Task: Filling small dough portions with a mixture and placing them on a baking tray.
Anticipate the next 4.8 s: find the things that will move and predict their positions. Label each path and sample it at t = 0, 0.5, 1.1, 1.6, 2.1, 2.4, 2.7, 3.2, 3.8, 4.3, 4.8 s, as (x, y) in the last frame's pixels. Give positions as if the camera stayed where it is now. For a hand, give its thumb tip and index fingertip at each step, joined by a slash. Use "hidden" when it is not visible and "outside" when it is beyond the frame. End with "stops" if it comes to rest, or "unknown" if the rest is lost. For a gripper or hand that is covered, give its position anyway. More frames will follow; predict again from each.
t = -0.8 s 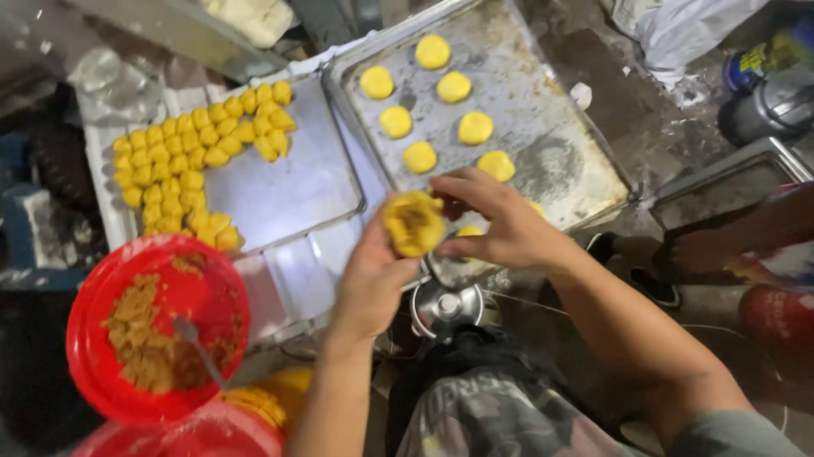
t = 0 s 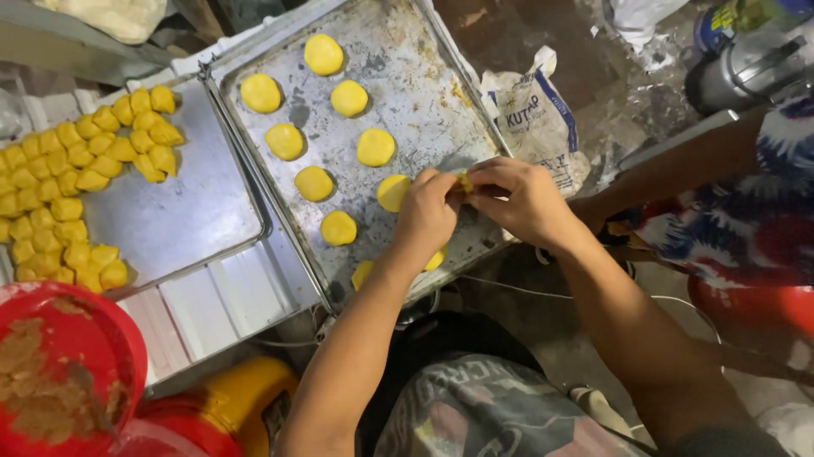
filled yellow dough ball: (463, 184) (469, 177) (460, 181) (451, 147) (441, 156) (439, 152) (447, 157) (381, 18) (386, 24) stops
yellow dough portion: (149, 168) (149, 168) (149, 168) (149, 168) (149, 168) (149, 168) (149, 168) (149, 168) (149, 168) (149, 168) (99, 215)
stained metal baking tray: (362, 146) (362, 146) (380, 143) (380, 152) (375, 166) (378, 161) (388, 161) (394, 161) (409, 158) (413, 145) (413, 145)
left hand: (455, 196)/(459, 184) (452, 177)/(452, 158) (411, 198)/(423, 174) (324, 321)/(311, 310) (345, 326)/(343, 315) (344, 325)/(343, 313) (347, 326)/(346, 316) (349, 327)/(345, 313) (356, 319)/(350, 306) (151, 163)/(150, 175) (96, 220)/(107, 217)
right hand: (471, 195)/(467, 182) (489, 169)/(485, 156) (504, 185)/(505, 167) (463, 153)/(461, 135) (427, 217)/(436, 157) (459, 145)/(452, 112) (455, 152)/(446, 134) (394, 9)/outside (413, 6)/outside unknown

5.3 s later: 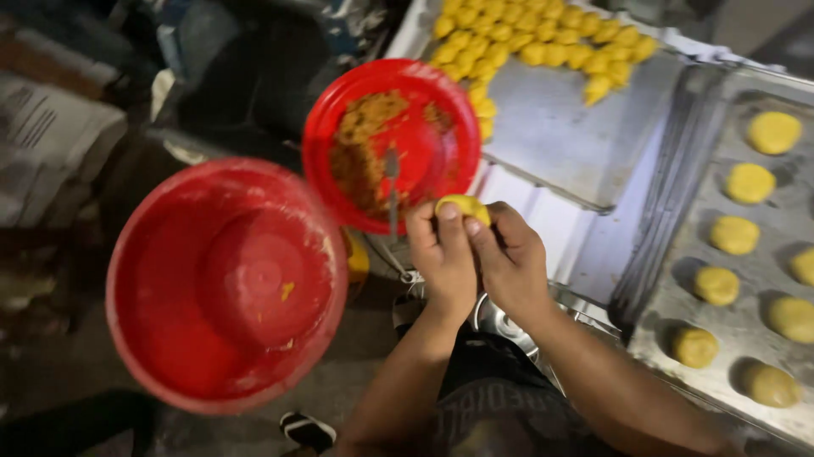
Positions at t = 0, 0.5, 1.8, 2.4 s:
yellow dough portion: (463, 211) (410, 223) (413, 93) (464, 163)
left hand: (453, 206)/(451, 207) (384, 202)/(391, 208) (306, 200)/(271, 185) (431, 148)/(454, 126)
right hand: (470, 221)/(466, 225) (418, 234)/(426, 219) (424, 92)/(426, 82) (458, 159)/(470, 143)

